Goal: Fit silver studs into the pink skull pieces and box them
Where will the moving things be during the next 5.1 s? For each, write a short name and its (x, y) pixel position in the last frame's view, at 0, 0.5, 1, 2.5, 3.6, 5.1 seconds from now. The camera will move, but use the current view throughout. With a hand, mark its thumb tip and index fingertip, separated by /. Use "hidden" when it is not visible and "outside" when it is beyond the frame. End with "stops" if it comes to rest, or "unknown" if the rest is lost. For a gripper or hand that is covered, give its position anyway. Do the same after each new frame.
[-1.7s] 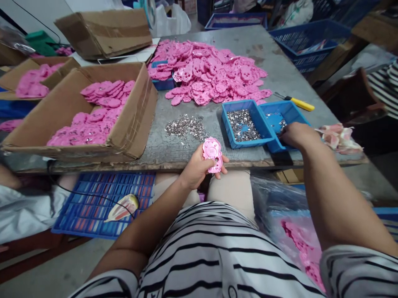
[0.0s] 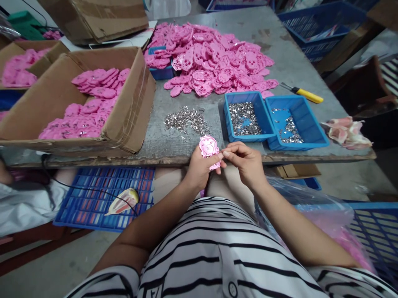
pink plastic skull piece: (210, 151) (207, 151) (208, 150) (208, 150) (217, 158) (217, 157)
left hand: (229, 155)/(214, 148) (227, 156)/(213, 150) (222, 159)/(211, 150) (217, 160)/(209, 151) (219, 166)/(223, 145) (226, 166)/(223, 152)
right hand: (222, 151)/(224, 154) (222, 156)/(219, 155) (220, 155)/(221, 161) (219, 156)/(221, 162) (222, 157)/(227, 164) (221, 159)/(222, 165)

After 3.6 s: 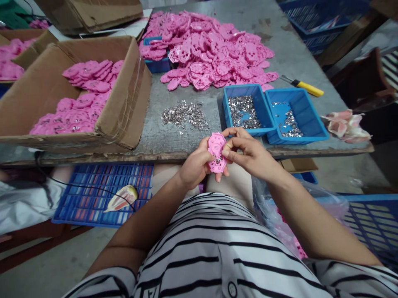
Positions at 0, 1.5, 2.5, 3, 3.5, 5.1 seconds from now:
pink plastic skull piece: (216, 152) (216, 152) (50, 39) hidden hidden hidden
left hand: (219, 160)/(222, 139) (226, 161)/(222, 146) (61, 54)/(52, 32) (82, 91)/(75, 83) (96, 103)/(92, 94) (74, 74)/(75, 79)
right hand: (221, 152)/(226, 158) (221, 154)/(222, 160) (218, 142)/(221, 148) unknown

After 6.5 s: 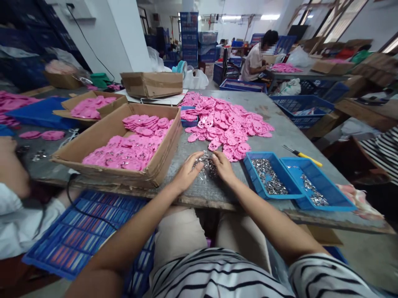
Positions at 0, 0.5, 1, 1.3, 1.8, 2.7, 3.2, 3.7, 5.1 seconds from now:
pink plastic skull piece: hidden hidden hidden hidden (225, 150) (233, 177) (206, 195) (208, 200) (216, 193)
heap of loose silver studs: (206, 165) (205, 162) (204, 172) (204, 178) (211, 177) stops
left hand: (199, 162)/(201, 154) (202, 149)/(203, 148) (213, 160)/(214, 158) (213, 168)/(215, 165) (196, 150)/(205, 155) (225, 193)/(218, 167) (209, 193)/(207, 187) (212, 198)/(211, 193) (232, 197)/(219, 191)
right hand: (211, 156)/(209, 152) (212, 161)/(212, 157) (206, 164)/(205, 157) (207, 171)/(205, 165) (222, 154)/(222, 151) (238, 171)/(241, 179) (226, 188)/(227, 188) (230, 183)/(232, 188) (230, 199)/(234, 204)

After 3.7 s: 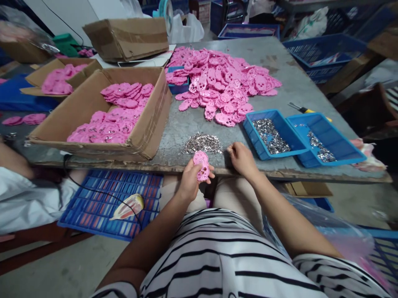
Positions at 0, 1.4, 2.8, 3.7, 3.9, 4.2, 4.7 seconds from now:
pink plastic skull piece: (201, 166) (208, 159) (212, 166) (212, 163) (211, 164) (213, 165) (214, 169)
blue tray full of silver studs: (274, 134) (274, 134) (274, 134) (272, 134) (274, 135) (270, 139) (274, 142)
left hand: (205, 164)/(204, 160) (224, 161)/(212, 157) (225, 178)/(212, 153) (216, 172)/(211, 146) (217, 172)/(210, 146) (218, 173)/(211, 150) (217, 172)/(214, 154)
right hand: (226, 150)/(228, 154) (221, 163)/(227, 167) (219, 165)/(223, 172) (256, 137)/(257, 135) (258, 145)/(259, 149) (265, 147)/(264, 143) (270, 146)/(266, 146)

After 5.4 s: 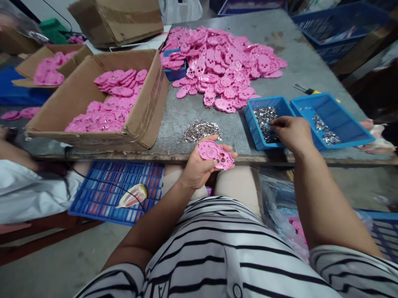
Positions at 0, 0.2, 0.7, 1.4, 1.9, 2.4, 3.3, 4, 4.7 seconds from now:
pink plastic skull piece: (215, 155) (214, 154) (211, 150) (209, 149) (210, 149) (213, 150) (214, 150) (213, 150) (216, 150)
left hand: (223, 164)/(216, 133) (219, 162)/(215, 134) (227, 154)/(221, 146) (225, 153)/(218, 146) (198, 138)/(214, 134) (204, 150)/(221, 134) (207, 151)/(222, 137) unknown
right hand: (273, 128)/(268, 125) (274, 124)/(269, 122) (225, 148)/(232, 150) (222, 152)/(229, 156) (223, 153)/(227, 157) (222, 153)/(226, 158) (222, 153)/(225, 157) (223, 151)/(226, 156) (226, 149)/(231, 157)

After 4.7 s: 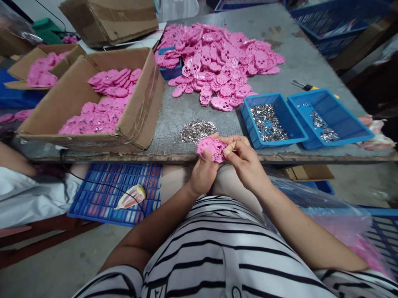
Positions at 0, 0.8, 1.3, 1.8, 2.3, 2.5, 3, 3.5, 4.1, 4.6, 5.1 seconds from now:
left hand: (207, 146)/(219, 132) (224, 159)/(219, 134) unknown
right hand: (222, 149)/(226, 157) (223, 149)/(226, 155) (223, 148)/(226, 154) (223, 148)/(225, 153) (257, 121)/(254, 122) (268, 123)/(265, 121) (266, 122)/(261, 121) (270, 114)/(268, 115) (221, 155)/(222, 155) (220, 153)/(217, 152) (221, 150)/(225, 155)

